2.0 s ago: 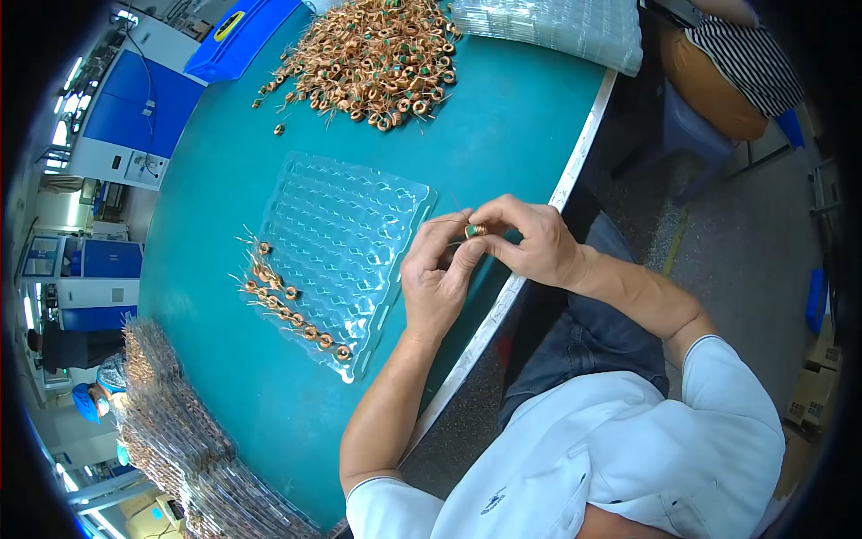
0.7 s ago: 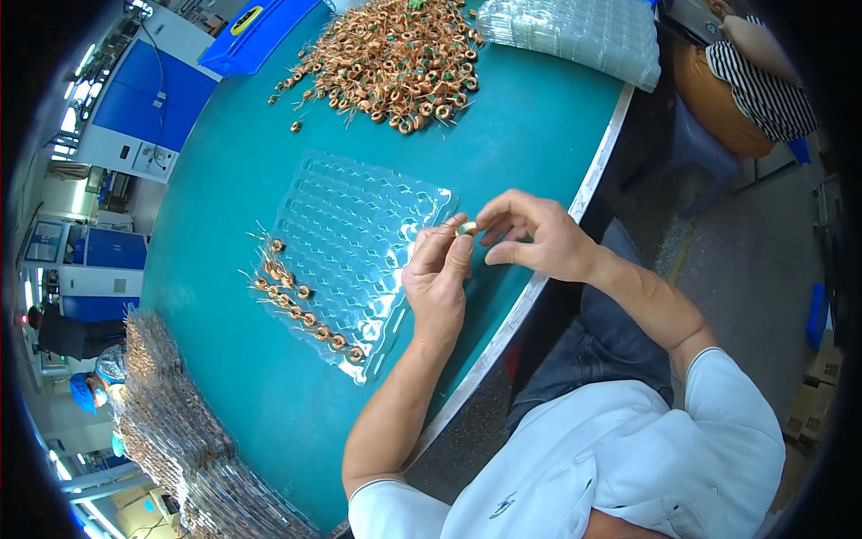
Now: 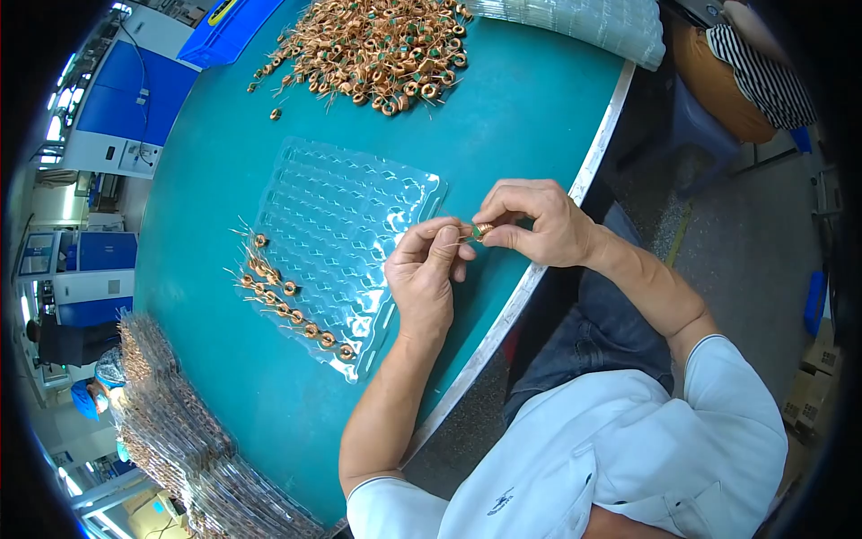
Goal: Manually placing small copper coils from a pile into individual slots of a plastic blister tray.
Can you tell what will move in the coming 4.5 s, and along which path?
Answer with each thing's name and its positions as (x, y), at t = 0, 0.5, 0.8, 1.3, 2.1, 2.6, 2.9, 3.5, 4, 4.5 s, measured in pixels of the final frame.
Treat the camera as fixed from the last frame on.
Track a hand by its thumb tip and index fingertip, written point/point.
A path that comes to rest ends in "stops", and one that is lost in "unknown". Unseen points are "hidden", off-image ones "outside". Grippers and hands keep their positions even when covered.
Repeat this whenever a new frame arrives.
copper wire coil with green core: (481, 232) (486, 239) (485, 228) (490, 208) (479, 220) (496, 251) (501, 256) (495, 230) (276, 216) (274, 247)
left hand: (449, 228)/(455, 221) (458, 230)/(459, 225) (455, 225)/(449, 206) (464, 234)/(477, 212) (489, 222)/(476, 199) (511, 257)/(511, 230) (512, 266)/(517, 246) (490, 232)/(494, 219) (489, 256)/(487, 235) (487, 251)/(493, 237)
right hand: (486, 236)/(486, 223) (492, 243)/(493, 233) (495, 232)/(493, 222) (506, 208)/(495, 206) (499, 217)/(495, 202) (489, 207)/(480, 218) (494, 230)/(488, 231) (494, 217)/(490, 219) (250, 218)/(263, 215) (278, 222)/(279, 209)

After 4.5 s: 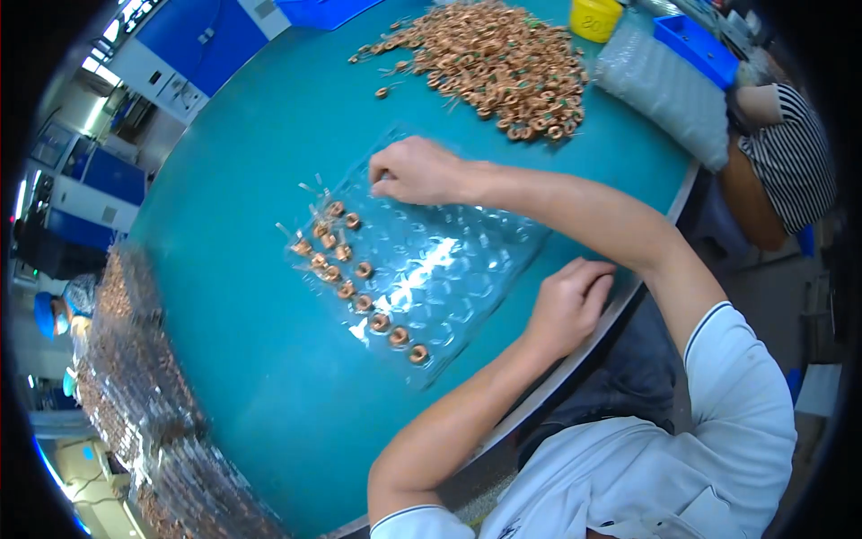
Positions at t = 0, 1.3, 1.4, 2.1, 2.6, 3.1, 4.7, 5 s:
copper wire coil with green core: hidden (611, 225) (608, 241) (614, 259) (611, 275) (606, 279) (600, 268) (596, 281)
left hand: (606, 279)/(610, 269) (604, 264)/(593, 232) (608, 266)/(599, 240) (617, 284)/(607, 258) (599, 272)/(595, 271) (604, 278)/(605, 273) (611, 276)/(610, 258) (610, 277)/(613, 272)
right hand: (384, 191)/(386, 179) (631, 219)/(620, 216) (628, 238)/(619, 235) (631, 263)/(627, 251) (629, 276)/(622, 264) (624, 276)/(619, 269) (626, 271)/(621, 257) (617, 288)/(625, 275)

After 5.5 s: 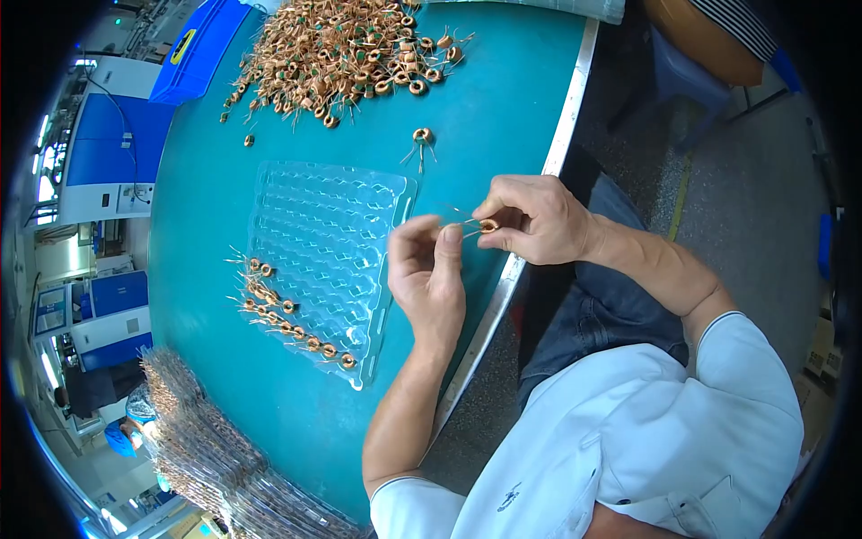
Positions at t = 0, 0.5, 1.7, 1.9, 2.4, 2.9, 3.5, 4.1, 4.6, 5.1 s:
copper wire coil with green core: (488, 225) (482, 239) (403, 215) (279, 234) (258, 243) stops
copper wire coil with green core: (422, 136) (422, 136) (422, 136) (423, 135) (426, 133) (429, 131) (488, 209) (498, 210) (491, 200) (488, 205)
left hand: (455, 229)/(441, 222) (491, 252)/(484, 223) (440, 242)/(435, 215) (445, 258)/(440, 235) (443, 254)/(446, 240) (464, 246)/(465, 227) (475, 232)/(471, 227) (466, 241)/(471, 230) (458, 239)/(464, 219) (480, 234)/(445, 195)
right hand: (484, 242)/(488, 218) (500, 233)/(487, 205) (352, 230)/(365, 229) (244, 254)/(255, 249) (241, 223)/(242, 212) (426, 146)/(401, 139) (488, 221)/(479, 206) (489, 230)/(482, 215) (482, 217)/(476, 208) (479, 218)/(475, 199)

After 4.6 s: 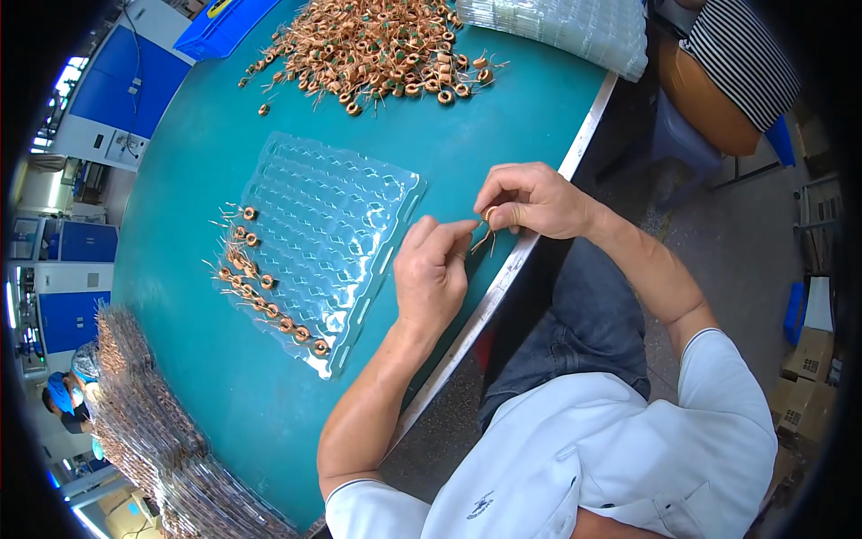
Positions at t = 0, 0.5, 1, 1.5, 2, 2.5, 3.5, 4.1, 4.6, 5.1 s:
copper wire coil with green core: (490, 214) (488, 214) (492, 214) (482, 217) (477, 227) (489, 213) (489, 219) (484, 223) (483, 209) (448, 227)
left hand: (460, 238)/(471, 220) (482, 238)/(458, 196) (468, 231)/(459, 214) (456, 233)/(453, 228) (456, 232)/(450, 231) (454, 233)/(458, 227) (453, 221)/(449, 226) (457, 224)/(454, 223) (448, 220)/(437, 211) (461, 228)/(456, 209)

